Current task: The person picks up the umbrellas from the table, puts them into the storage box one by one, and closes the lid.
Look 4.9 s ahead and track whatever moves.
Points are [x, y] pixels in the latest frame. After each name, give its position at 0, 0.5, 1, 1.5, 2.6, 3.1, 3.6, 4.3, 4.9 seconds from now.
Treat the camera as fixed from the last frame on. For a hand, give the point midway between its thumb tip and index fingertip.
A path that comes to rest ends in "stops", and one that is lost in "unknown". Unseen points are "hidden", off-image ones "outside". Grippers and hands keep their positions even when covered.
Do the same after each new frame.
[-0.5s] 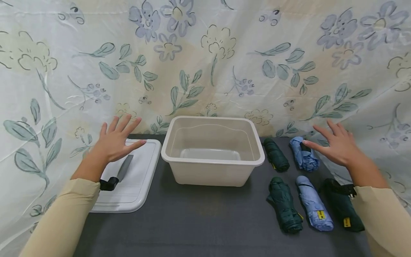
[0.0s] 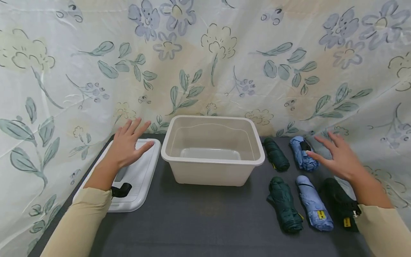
left hand: [152, 133] [160, 131] [164, 129] [167, 130] stops
right hand: [317, 145] [318, 160] [328, 171] [338, 181] unknown

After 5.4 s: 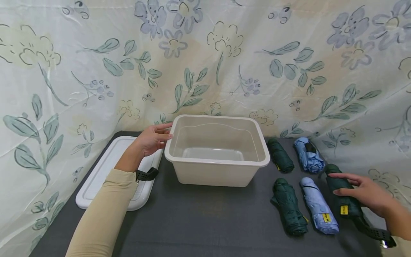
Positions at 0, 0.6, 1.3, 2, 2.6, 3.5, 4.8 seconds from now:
beige plastic storage box: [217, 151] [216, 153] [215, 159] [214, 165] stops
dark green folded umbrella with yellow tag: [342, 191] [328, 170] [288, 145] [241, 143] [216, 150] [197, 162] [185, 170]
left hand: [175, 130] [173, 131] [171, 137] [168, 142] stops
right hand: [334, 182] [319, 160] [281, 134] [236, 133] [210, 141] [190, 158] [190, 166]

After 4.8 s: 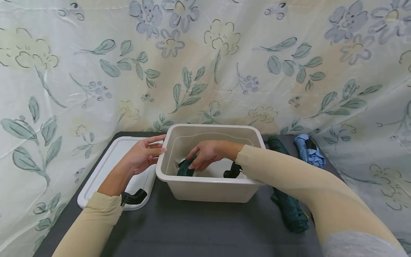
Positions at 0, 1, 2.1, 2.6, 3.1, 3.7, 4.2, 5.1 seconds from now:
right hand: [190, 164] [221, 142] [298, 154] [312, 170] [315, 182] [315, 194] [313, 197] [313, 199]

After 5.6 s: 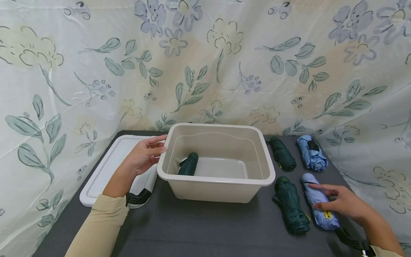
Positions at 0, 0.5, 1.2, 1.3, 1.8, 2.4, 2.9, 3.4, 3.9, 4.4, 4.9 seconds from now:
light blue folded umbrella with yellow tag: [320, 202] [318, 196] [312, 178] [311, 175] [305, 163] [291, 153] [270, 148] [248, 146] [229, 150] [215, 153] [209, 161]
right hand: [315, 195] [313, 189] [308, 171] [307, 168] [302, 155] [286, 145] [265, 143] [244, 139] [225, 142] [209, 148] [202, 157]

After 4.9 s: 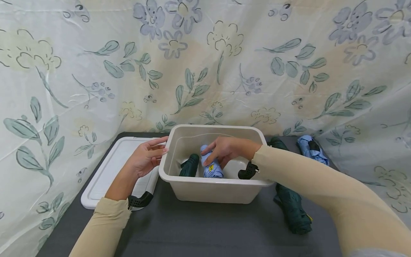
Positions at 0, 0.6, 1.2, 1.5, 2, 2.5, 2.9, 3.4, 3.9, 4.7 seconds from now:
light blue folded umbrella with yellow tag: [211, 164] [202, 170] stops
right hand: [204, 160] [203, 166] [205, 158] [212, 153] [237, 150] [264, 151] [287, 160] [293, 179] [289, 197] [288, 199]

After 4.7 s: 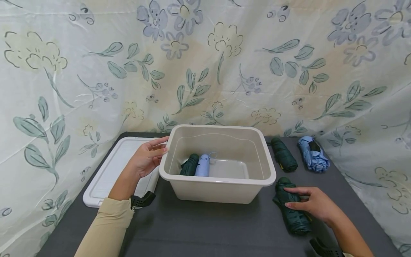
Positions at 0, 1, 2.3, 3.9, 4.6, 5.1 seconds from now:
dark green loosely folded umbrella: [293, 206] [293, 206] [290, 206] [289, 176] [286, 155] [273, 148]
right hand: [287, 198] [287, 198] [283, 198] [290, 169] [287, 147] [274, 139]

